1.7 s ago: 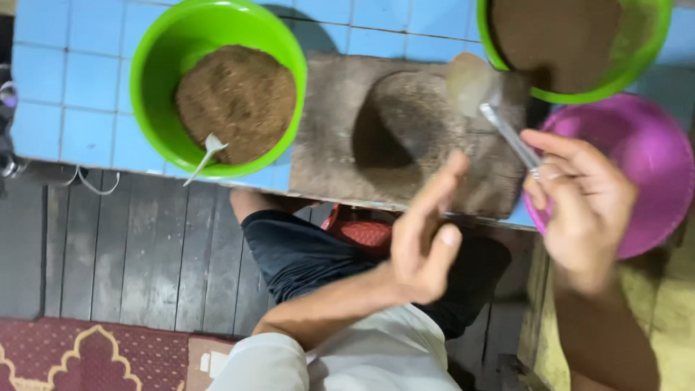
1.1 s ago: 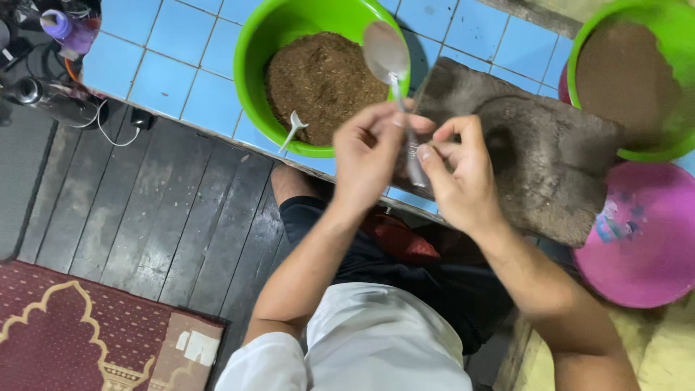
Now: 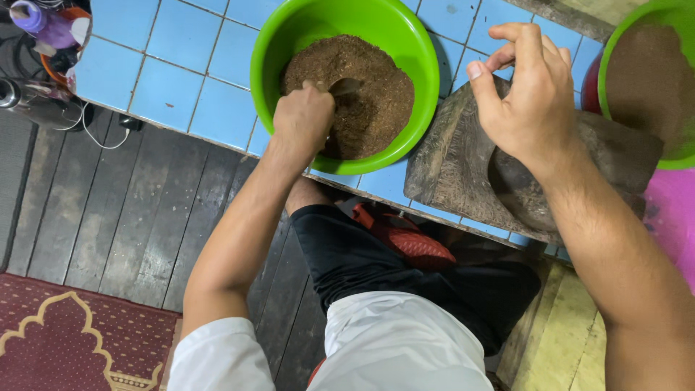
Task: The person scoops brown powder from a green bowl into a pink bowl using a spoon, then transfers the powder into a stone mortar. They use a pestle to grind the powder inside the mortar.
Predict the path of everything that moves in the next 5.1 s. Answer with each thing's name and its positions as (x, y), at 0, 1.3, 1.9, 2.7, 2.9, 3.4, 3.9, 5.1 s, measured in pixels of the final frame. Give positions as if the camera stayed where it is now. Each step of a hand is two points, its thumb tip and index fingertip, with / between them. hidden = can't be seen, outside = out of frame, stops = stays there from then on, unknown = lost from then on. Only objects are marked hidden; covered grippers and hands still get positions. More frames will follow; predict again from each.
metal spoon: (332, 92) (347, 92) (342, 110) (334, 105) (329, 99) (357, 83) (506, 113) (532, 125)
left hand: (317, 121)/(317, 94) (329, 112)/(331, 112) (328, 122)/(331, 116) (313, 119)/(327, 115) (304, 110)/(324, 113) (324, 91)/(349, 84) (480, 108)/(493, 108) (487, 137)/(515, 129)
right hand: (477, 67)/(493, 38) (481, 71)/(502, 38) (494, 71)/(513, 39) (506, 52)/(478, 44) (456, 43)/(427, 45) (441, 51)/(402, 52) (602, 88)/(556, 79) outside/(650, 102)

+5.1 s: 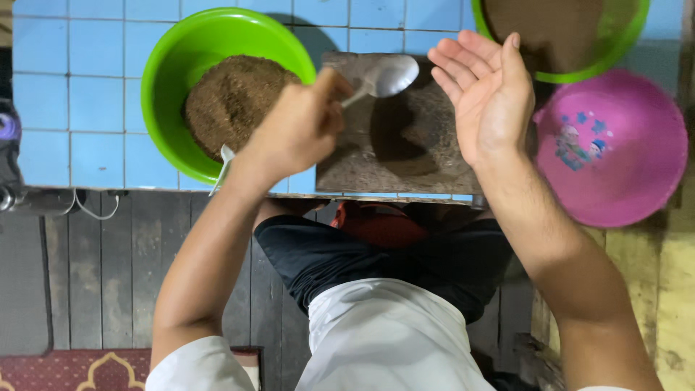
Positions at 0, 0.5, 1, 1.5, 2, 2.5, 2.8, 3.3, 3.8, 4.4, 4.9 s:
metal spoon: (361, 93) (224, 131) (233, 138) (240, 144) (259, 133) (242, 135) (215, 131) (203, 117) (214, 105) (338, 100) (409, 115)
left hand: (325, 117)/(347, 102) (202, 157)/(205, 137) (238, 156)/(240, 145) (224, 155)/(230, 145) (245, 153)/(248, 141) (220, 152)/(236, 140) (188, 146)/(207, 134) (166, 135)/(194, 120) (174, 121)/(203, 106) (302, 107)/(331, 99) (380, 126)/(394, 119)
right hand: (518, 39)/(460, 35) (315, 19)/(289, 35) (301, 23)/(281, 39) (289, 21)/(271, 38) (293, 24)/(276, 40) (291, 22)/(272, 38) (285, 28)/(265, 43) (285, 33)/(264, 49) (293, 35)/(271, 52) (430, 41)/(388, 50) (534, 57)/(486, 53)

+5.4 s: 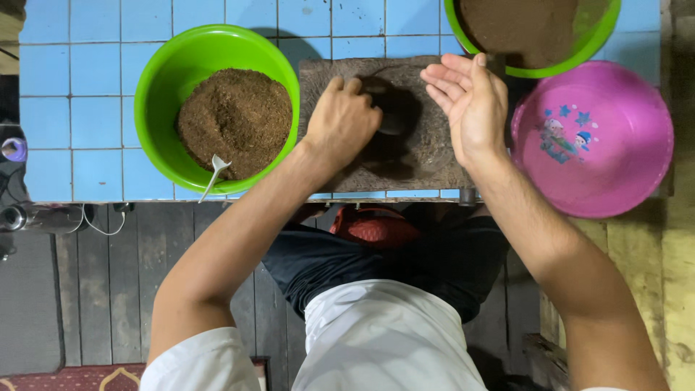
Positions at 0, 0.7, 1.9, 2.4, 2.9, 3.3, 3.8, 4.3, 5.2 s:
metal spoon: (376, 119) (363, 120) (363, 120) (363, 120) (363, 120) (363, 120) (363, 120) (348, 123) (419, 126)
long dark pestle: hidden hidden (503, 165) (564, 221) (481, 213) (453, 216) (368, 152) (318, 152) (366, 141)
left hand: (369, 122)/(368, 121) (499, 233)/(513, 227) (495, 239)/(510, 226) (583, 265)/(627, 266) (501, 227)/(530, 217) (453, 203)/(468, 207) (418, 166)/(401, 135) (347, 156)/(337, 168) (381, 114)/(378, 141)
right hand: (485, 56)/(442, 58) (557, 153)/(550, 146) (508, 207)/(506, 196) (589, 313)/(599, 275) (536, 340)/(500, 269) (444, 288)/(449, 261) (348, 214)/(322, 154) (336, 117)/(331, 111) (438, 139)/(437, 134)

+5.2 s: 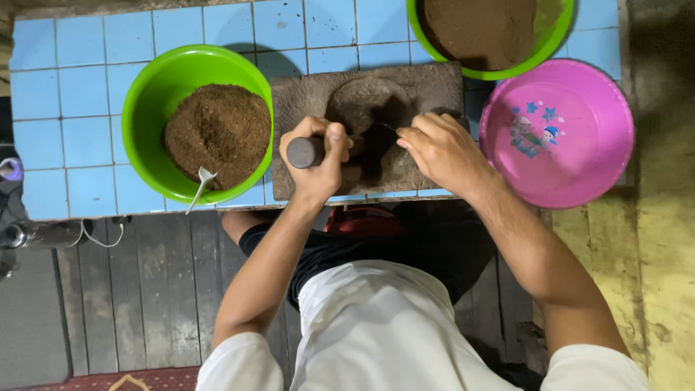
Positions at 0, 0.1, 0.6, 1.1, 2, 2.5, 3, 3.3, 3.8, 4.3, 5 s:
metal spoon: (392, 128) (391, 130) (389, 134) (405, 127) (420, 38) (411, 34) (410, 31) (403, 29) (401, 19) stops
long dark pestle: (329, 149) (323, 155) (283, 161) (280, 159) (274, 145) (342, 129) (302, 145) (338, 140) (316, 154) (331, 144) (349, 153)
left hand: (340, 124)/(340, 148) (326, 127)/(333, 152) (240, 140)/(259, 158) (240, 142)/(256, 161) (233, 118)/(242, 139) (364, 114)/(353, 123) (284, 119)/(286, 155) (347, 111)/(344, 138) (296, 132)/(301, 168) (338, 122)/(348, 147) (363, 127)/(355, 158)
right hand: (402, 141)/(401, 137) (405, 144)/(403, 140) (399, 144)/(399, 143) (429, 146)/(428, 145) (419, 57)/(416, 61) (414, 50)/(413, 47) (416, 53)/(410, 58) stops

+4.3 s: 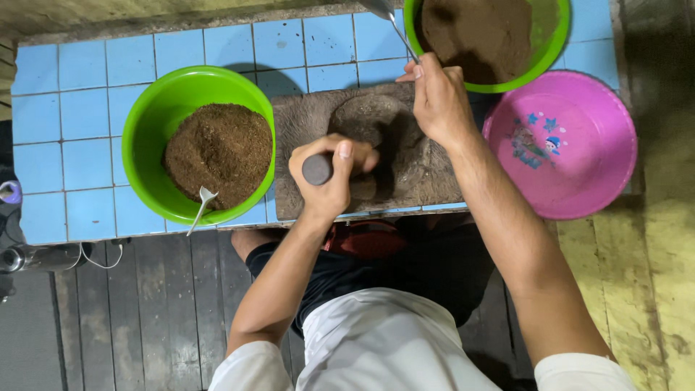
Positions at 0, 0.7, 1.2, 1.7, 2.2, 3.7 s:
long dark pestle: (339, 162) (357, 171) (319, 186) (343, 167) (311, 172) (329, 172)
left hand: (346, 140)/(355, 164) (372, 143)/(363, 175) (299, 171)/(311, 203) (334, 141)/(331, 178) (294, 150)/(300, 190) (327, 142)/(321, 182)

